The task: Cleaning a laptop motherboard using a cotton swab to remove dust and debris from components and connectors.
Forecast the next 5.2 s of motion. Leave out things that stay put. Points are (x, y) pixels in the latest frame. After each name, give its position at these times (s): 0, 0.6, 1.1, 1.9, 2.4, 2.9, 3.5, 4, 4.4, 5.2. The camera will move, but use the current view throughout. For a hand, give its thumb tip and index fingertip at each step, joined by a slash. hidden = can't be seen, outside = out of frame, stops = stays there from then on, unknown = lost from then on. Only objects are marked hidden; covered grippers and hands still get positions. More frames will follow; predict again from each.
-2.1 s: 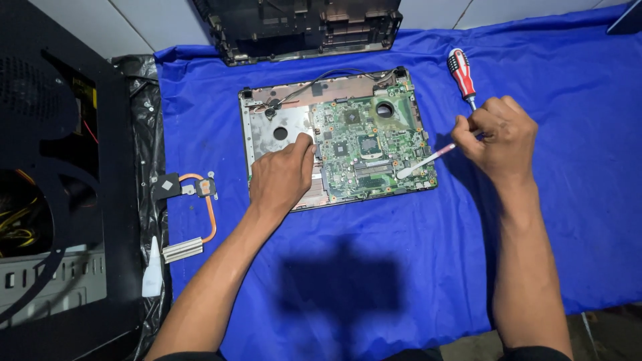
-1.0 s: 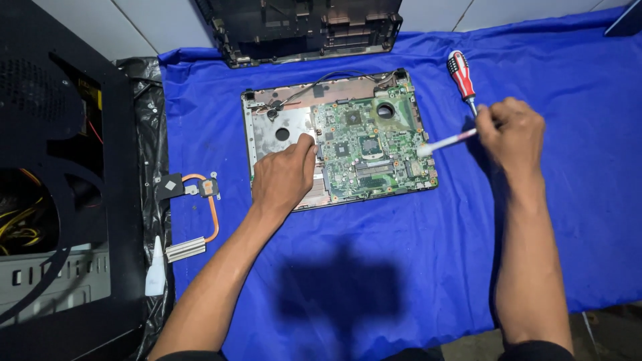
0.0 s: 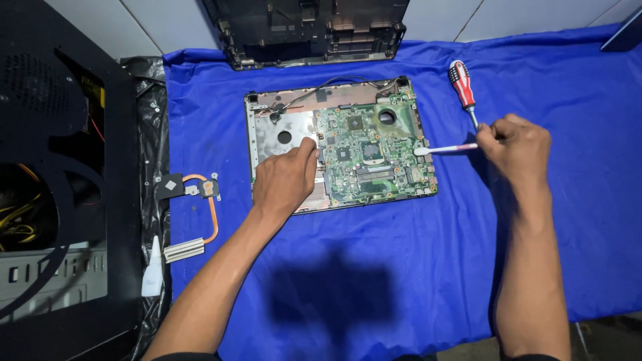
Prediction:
white and pink toothbrush: (454, 148) (460, 159) (469, 170) (451, 174) (404, 169) (402, 166) (396, 167) (403, 165) (411, 162) (404, 163)
right hand: (486, 127)/(498, 146) (481, 134)/(494, 150) (478, 146)/(495, 157) (474, 138)/(487, 151) (432, 131)/(447, 151) (432, 130)/(443, 151) (417, 133)/(432, 153) (428, 130)/(442, 150) (437, 126)/(449, 147) (430, 128)/(443, 147)

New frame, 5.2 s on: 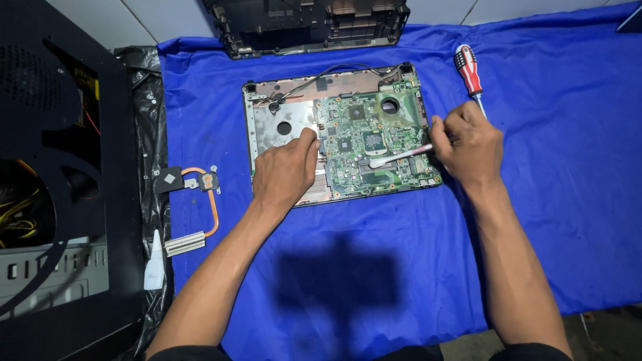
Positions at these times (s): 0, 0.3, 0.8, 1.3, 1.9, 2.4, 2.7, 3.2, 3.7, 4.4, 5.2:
white and pink toothbrush: (408, 153) (425, 147) (399, 157) (411, 145) (394, 163) (381, 167) (399, 155) (380, 166) (392, 158) (365, 151) (380, 135)
right hand: (435, 116)/(448, 136) (455, 110)/(467, 132) (423, 121)/(438, 143) (444, 110)/(456, 134) (413, 130)/(433, 149) (401, 134)/(419, 153) (424, 120)/(440, 141) (403, 130)/(420, 148) (414, 123)/(432, 142) (385, 145)/(391, 135) (401, 133)/(406, 132)

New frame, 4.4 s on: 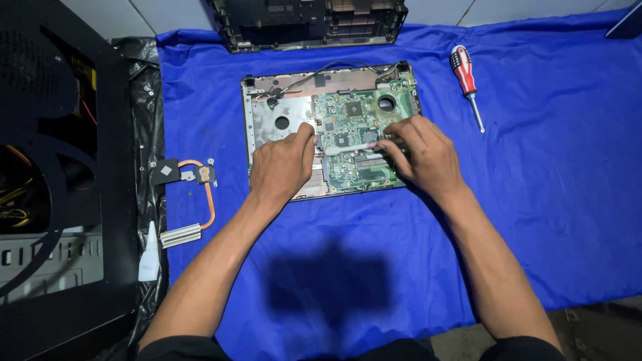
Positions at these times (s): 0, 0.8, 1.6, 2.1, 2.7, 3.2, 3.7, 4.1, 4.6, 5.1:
white and pink toothbrush: (361, 146) (376, 131) (373, 132) (372, 145) (365, 159) (386, 135) (371, 151) (370, 140) (364, 128) (383, 148)
right hand: (380, 141)/(386, 131) (397, 129)/(402, 129) (397, 132)/(401, 130) (395, 135)/(401, 136) (374, 154)/(390, 150) (397, 134)/(415, 134) (381, 147)/(399, 147) (380, 138)/(392, 137) (386, 130)/(392, 133) (404, 124)/(423, 139)

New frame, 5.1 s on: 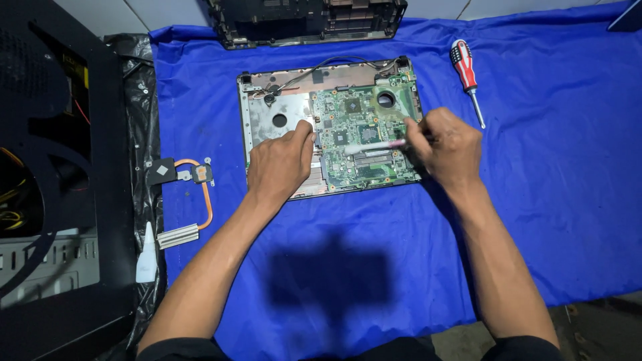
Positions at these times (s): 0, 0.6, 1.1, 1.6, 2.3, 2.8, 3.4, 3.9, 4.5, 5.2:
white and pink toothbrush: (382, 145) (375, 147) (361, 138) (356, 138) (369, 105) (378, 106) (392, 106) (406, 118) (381, 140) (387, 134)
right hand: (404, 121)/(423, 136) (385, 131)/(410, 136) (373, 134)/(394, 136) (372, 134)/(380, 135) (400, 118)/(384, 112) (411, 119)/(392, 114) (427, 119)/(410, 111) (444, 114)/(430, 116) (414, 122)/(411, 131) (423, 115)/(425, 124)

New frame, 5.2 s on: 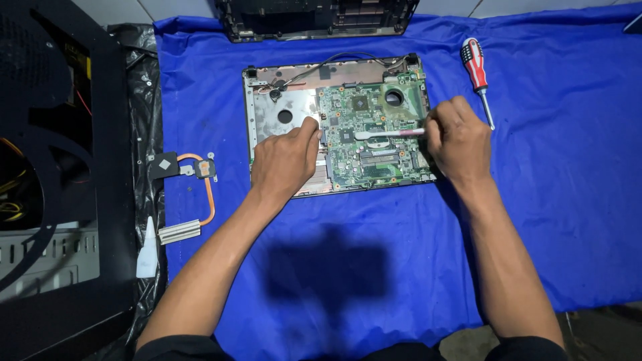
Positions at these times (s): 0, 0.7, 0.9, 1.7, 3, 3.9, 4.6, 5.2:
white and pink toothbrush: (394, 133) (377, 150) (383, 145) (392, 151) (373, 152) (378, 165) (371, 169) (407, 168)
right hand: (432, 115)/(434, 124) (406, 128)/(414, 138) (413, 127)/(421, 132) (425, 125)/(431, 132) (391, 131)/(391, 111) (401, 134)/(420, 150) (391, 137)/(409, 152) (424, 134)/(440, 146)

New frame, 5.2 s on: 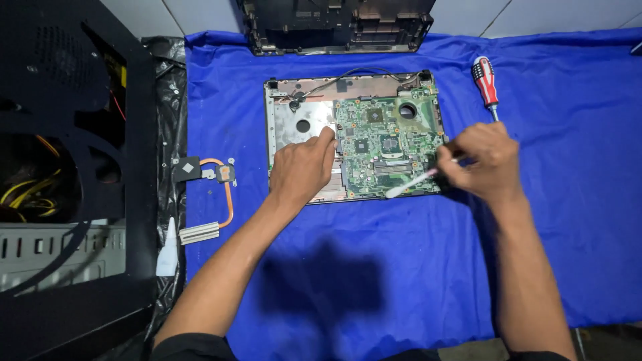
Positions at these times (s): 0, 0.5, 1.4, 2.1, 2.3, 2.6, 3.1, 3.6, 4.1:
white and pink toothbrush: (420, 178) (438, 176) (428, 152) (432, 133) (426, 132) (410, 133) (419, 120) (424, 106) (453, 99)
right hand: (437, 146)/(453, 158) (446, 141)/(466, 154) (450, 129)/(469, 148) (464, 112)/(473, 137) (454, 114)/(468, 136) (428, 124)/(442, 126) (433, 119)/(448, 123) (441, 112)/(450, 113) (469, 109)/(472, 107)

